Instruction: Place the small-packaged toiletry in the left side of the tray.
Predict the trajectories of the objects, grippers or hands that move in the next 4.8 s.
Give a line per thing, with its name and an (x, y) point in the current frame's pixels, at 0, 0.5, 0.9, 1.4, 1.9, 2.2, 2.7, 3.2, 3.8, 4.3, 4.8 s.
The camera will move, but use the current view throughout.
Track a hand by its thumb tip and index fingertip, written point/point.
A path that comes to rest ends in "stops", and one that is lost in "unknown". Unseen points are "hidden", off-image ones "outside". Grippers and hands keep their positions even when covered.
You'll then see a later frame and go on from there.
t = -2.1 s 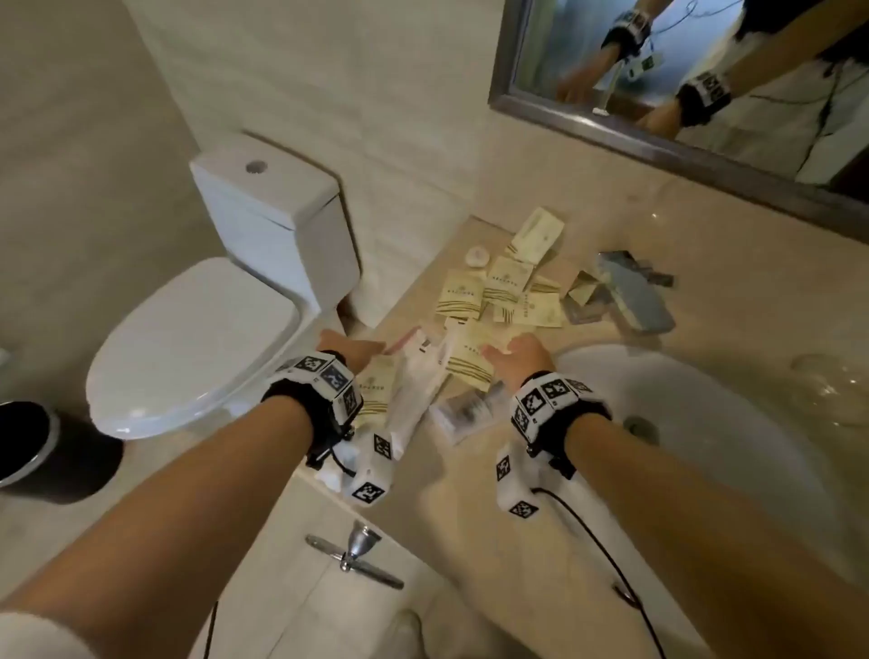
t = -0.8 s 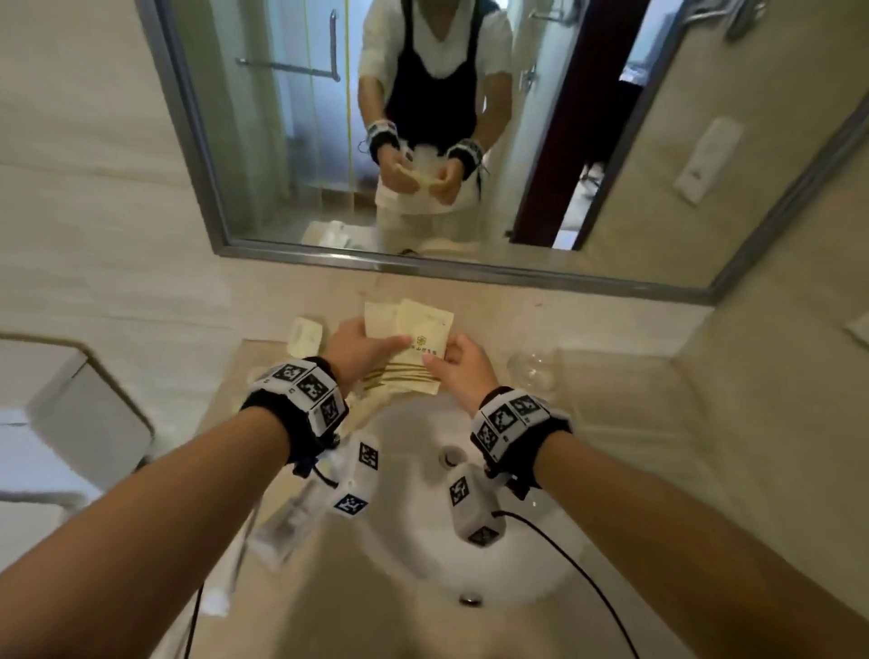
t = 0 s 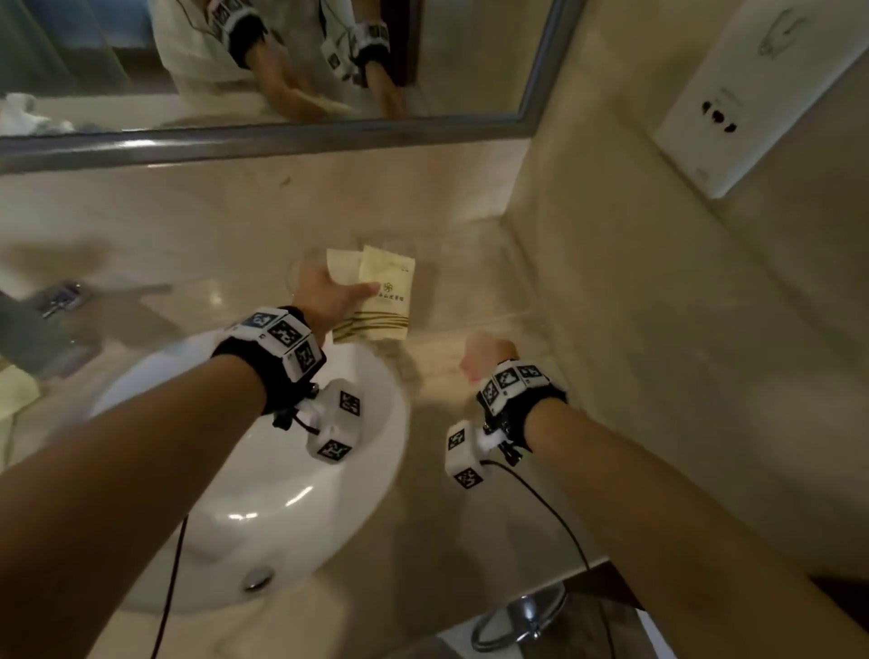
small cream sachet with gold stripes: (348, 288) (353, 284) (361, 282) (374, 288) (378, 292) (359, 288) (342, 285) (347, 282) (382, 284) (363, 295) (346, 298)
small cream sachet with gold stripes: (386, 292) (389, 290) (395, 289) (408, 295) (411, 300) (395, 298) (380, 295) (384, 292) (419, 303) (465, 372) (434, 359)
clear acrylic drawer tray: (459, 302) (459, 302) (446, 292) (454, 302) (458, 305) (462, 326) (469, 358) (474, 380) (468, 377) stops
left hand: (380, 283)/(368, 273) (383, 283)/(374, 275) (392, 279)/(381, 274) (403, 285)/(396, 280) (405, 292)/(399, 283) (390, 288)/(382, 280) (373, 284)/(367, 272) (378, 280)/(371, 270) (415, 289)/(407, 275) (377, 273)/(372, 274) (358, 277)/(356, 275)

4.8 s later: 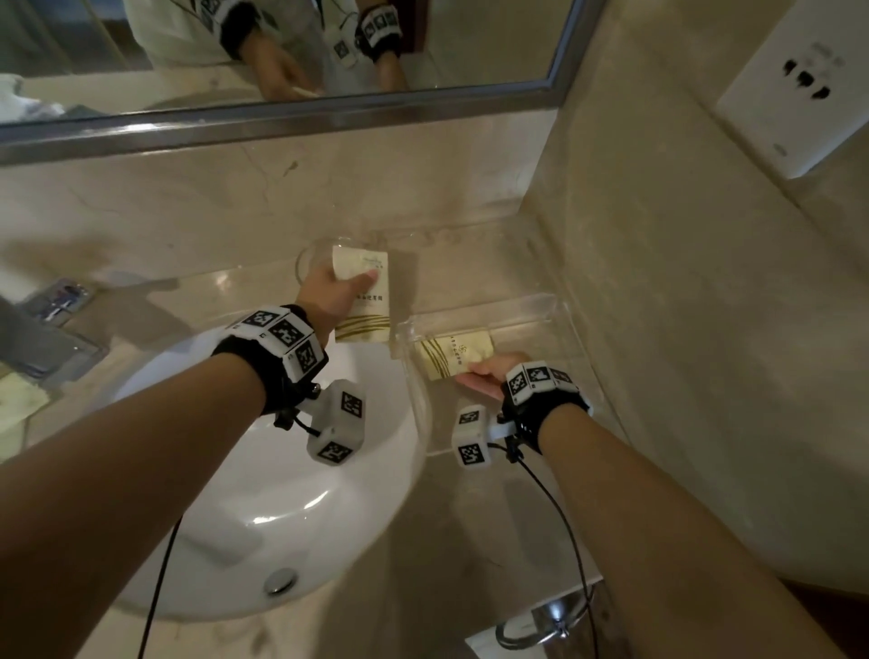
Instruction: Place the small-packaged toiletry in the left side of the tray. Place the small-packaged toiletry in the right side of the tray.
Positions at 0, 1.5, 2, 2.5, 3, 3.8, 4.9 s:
small cream sachet with gold stripes: (361, 294) (450, 307) (455, 362) (446, 355) hidden hidden hidden
left hand: (374, 271)/(372, 267) (447, 329)/(447, 318) (383, 308)/(388, 305) (322, 304)/(323, 307) outside outside outside
right hand: (464, 371)/(462, 369) (481, 305)/(477, 311) (482, 380)/(485, 379) (452, 344)/(468, 361) outside/(21, 305) outside outside

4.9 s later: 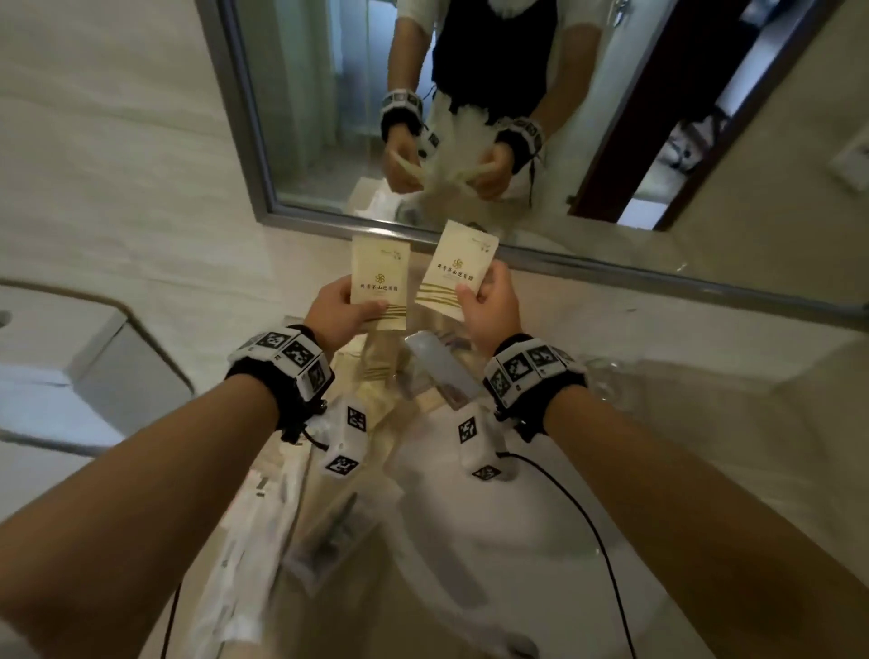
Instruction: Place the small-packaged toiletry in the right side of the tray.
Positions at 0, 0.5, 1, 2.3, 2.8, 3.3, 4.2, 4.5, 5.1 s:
small cream sachet with gold stripes: (379, 283) (618, 344) (689, 426) (717, 453) (727, 483) (736, 513) (767, 511) stops
small cream sachet with gold stripes: (456, 269) (772, 384) outside (834, 530) (834, 530) hidden hidden hidden hidden
left hand: (385, 306)/(382, 289) (665, 379)/(659, 362) (756, 468)/(746, 448) (777, 483)/(770, 461) (771, 486)/(771, 466) (735, 462)/(750, 456) (403, 379)/(407, 380) (268, 428)/(273, 428) (280, 420)/(282, 418)
right hand: (460, 285)/(471, 272) (757, 402)/(753, 398) (838, 545)/(832, 542) (844, 470)/(816, 487) unknown

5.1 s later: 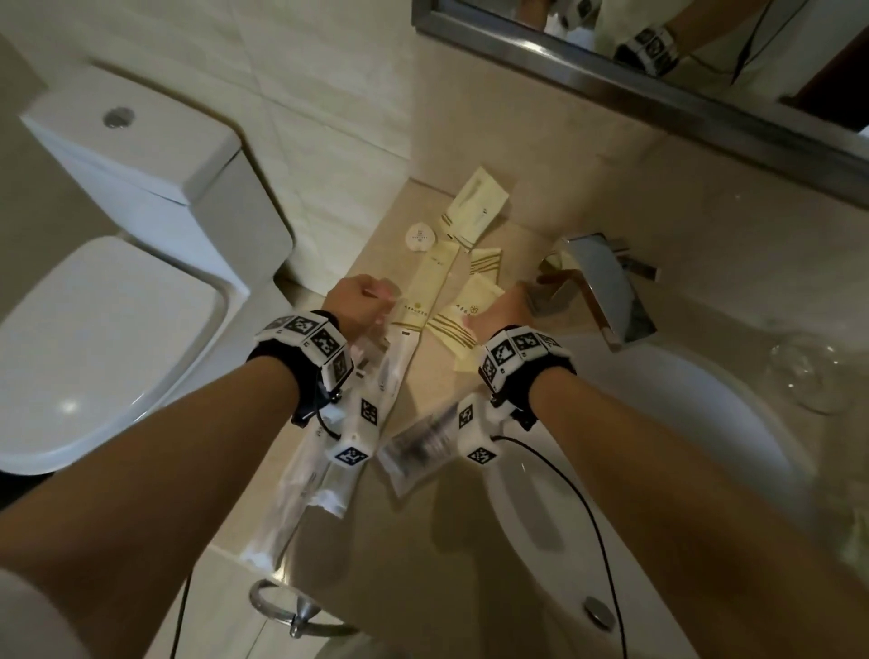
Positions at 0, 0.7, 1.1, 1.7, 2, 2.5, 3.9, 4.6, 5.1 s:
small cream sachet with gold stripes: (466, 312) (590, 208) (601, 220) (746, 214) outside outside outside stops
small cream sachet with gold stripes: (474, 208) (474, 208) (469, 192) (581, 166) (780, 277) outside outside outside outside
left hand: (391, 303)/(393, 301) (480, 243)/(499, 235) (475, 234)/(476, 207) (586, 143)/(585, 131) (807, 251)/(834, 241) outside outside outside outside
right hand: (467, 315)/(516, 288) (581, 209)/(602, 214) (603, 218)/(604, 223) (724, 217)/(713, 219) outside outside outside outside outside

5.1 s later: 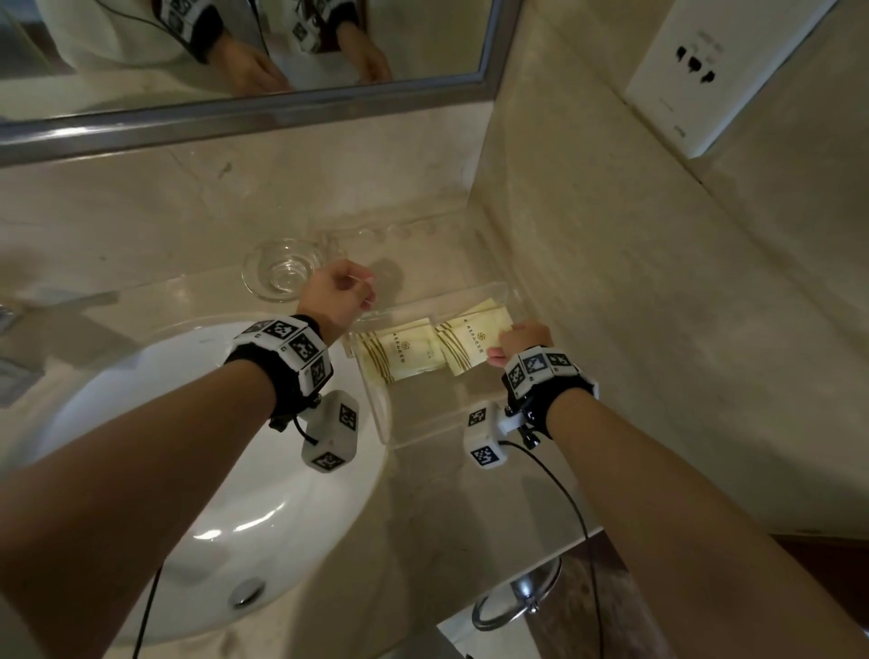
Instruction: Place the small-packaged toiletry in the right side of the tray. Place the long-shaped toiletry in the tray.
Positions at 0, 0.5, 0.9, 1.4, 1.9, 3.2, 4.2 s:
long narrow cream packet: outside outside outside outside outside outside (411, 277)
long narrow cream packet: hidden hidden outside outside outside outside (286, 207)
left hand: (367, 278)/(372, 276) (385, 281)/(389, 282) (237, 249)/(237, 253) outside outside outside (282, 227)/(286, 226)
right hand: (499, 335)/(499, 332) (509, 322)/(517, 315) (360, 242)/(352, 256) outside outside outside (470, 227)/(475, 247)

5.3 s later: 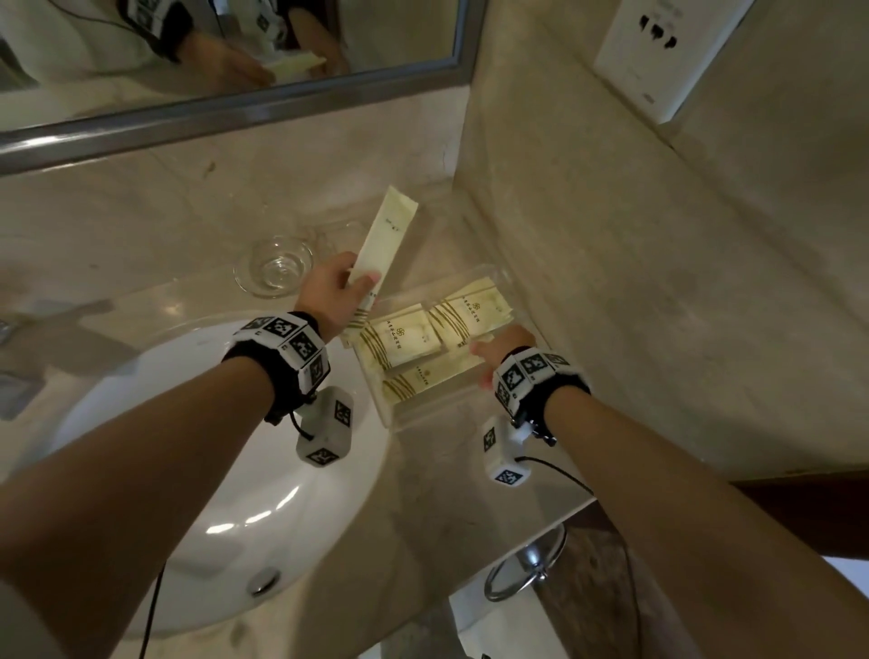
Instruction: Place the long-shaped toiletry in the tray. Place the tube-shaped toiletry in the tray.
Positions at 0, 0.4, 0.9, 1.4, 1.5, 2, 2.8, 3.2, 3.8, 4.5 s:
long narrow cream packet: (434, 371) (451, 377) (451, 377) hidden hidden hidden hidden hidden hidden hidden
long narrow cream packet: (379, 255) (422, 293) (446, 360) (442, 375) (437, 378) (418, 375) hidden hidden hidden hidden
left hand: (376, 270)/(374, 267) (414, 307)/(414, 309) (409, 319)/(408, 320) (388, 316)/(392, 311) (382, 314)/(387, 307) (354, 313)/(354, 312) outside outside outside outside
right hand: (470, 344)/(487, 347) (463, 279)/(466, 278) (515, 335)/(508, 335) (489, 344)/(497, 342) (468, 358)/(474, 362) (414, 385)/(414, 391) outside/(14, 474) outside outside outside

